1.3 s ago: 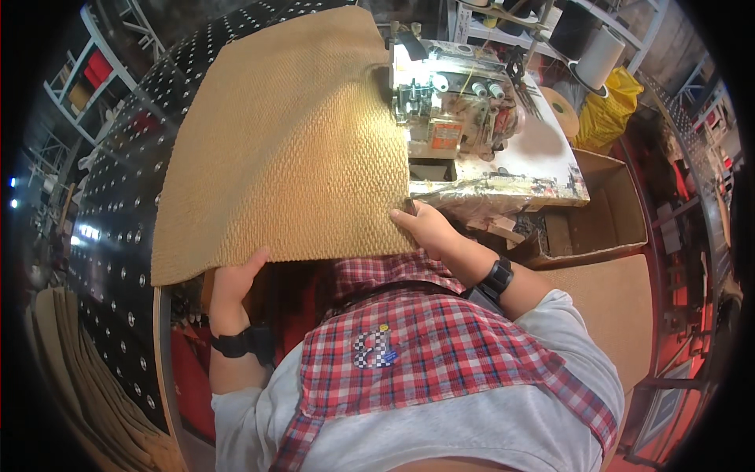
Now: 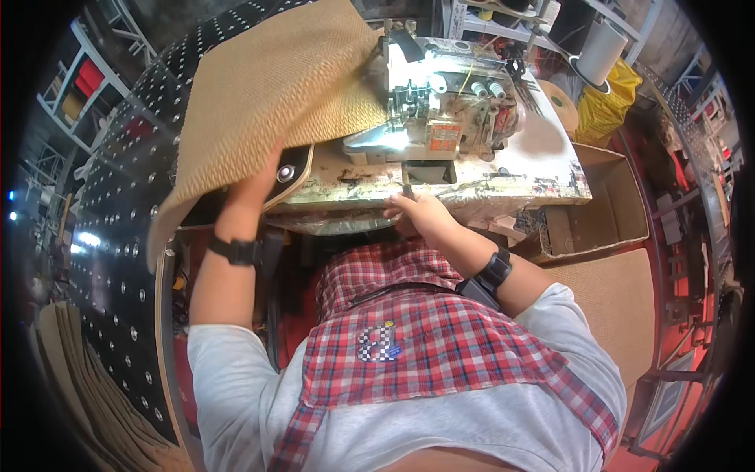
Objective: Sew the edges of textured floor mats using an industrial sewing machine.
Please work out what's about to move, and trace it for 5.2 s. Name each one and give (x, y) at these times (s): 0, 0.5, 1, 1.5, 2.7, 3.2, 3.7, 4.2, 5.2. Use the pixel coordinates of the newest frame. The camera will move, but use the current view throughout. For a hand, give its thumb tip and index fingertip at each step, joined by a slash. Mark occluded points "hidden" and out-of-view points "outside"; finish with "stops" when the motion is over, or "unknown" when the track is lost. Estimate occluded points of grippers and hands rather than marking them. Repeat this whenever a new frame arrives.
tan woven floor mat: (269, 104) (284, 170) (277, 133) (265, 200) (263, 151) (252, 127) (237, 123) (262, 198) (271, 189)
small dark thread snips: (408, 191) (412, 179) (405, 170) (404, 184) (403, 182) (453, 158) (426, 179) (412, 178) (413, 159)
left hand: (281, 136)/(262, 117) (228, 272)/(252, 260) (174, 169)/(187, 167) (208, 327)/(209, 308) (261, 214)/(253, 193) (270, 150)/(253, 133) (282, 127)/(264, 111) (260, 282)/(263, 267) (162, 322)/(169, 297)
right hand: (394, 194)/(390, 204) (393, 182)/(384, 182) (389, 169)/(380, 172) (387, 184)/(382, 183) (387, 185)/(387, 188) (437, 155)/(438, 163) (410, 179)/(410, 187) (392, 181)/(382, 180) (396, 159)/(386, 163)

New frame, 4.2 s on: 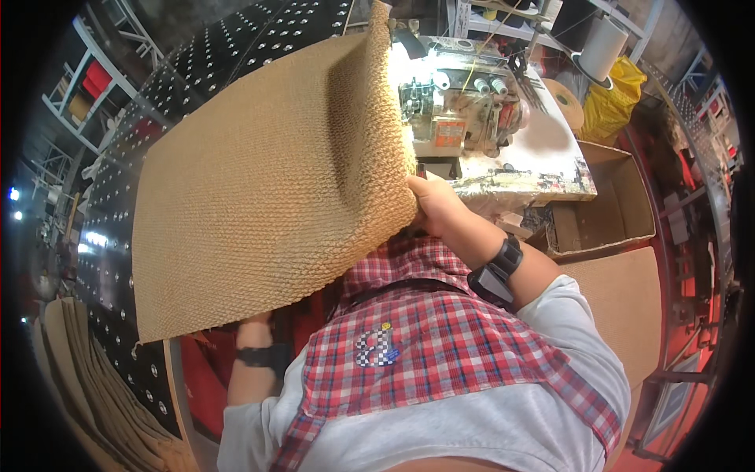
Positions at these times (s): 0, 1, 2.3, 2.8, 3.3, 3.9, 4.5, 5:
tan woven floor mat: (274, 189) (284, 179) (277, 164) (301, 175) (303, 167) (309, 127) (311, 88) (313, 63)
small dark thread snips: (421, 172) (422, 155) (413, 191) (412, 211) (414, 212) (421, 186) (471, 174) hidden
thin tan mat edge strip: hidden (222, 164) (222, 164) (222, 164) (222, 164) (324, 157) (437, 159) hidden
left hand: (269, 272)/(273, 257) (169, 307)/(178, 284) (219, 313)/(224, 281) (189, 287)/(202, 261) (187, 256)/(202, 238) (221, 191)/(219, 180) (235, 126)/(241, 122) (254, 115)/(250, 104)
right hand: (402, 174)/(392, 174) (406, 154)/(396, 158) (396, 206)/(400, 206) (392, 224)/(389, 215) (395, 220)/(392, 220) (407, 186)/(408, 198) (457, 177)/(454, 183) (570, 150)/(566, 156)

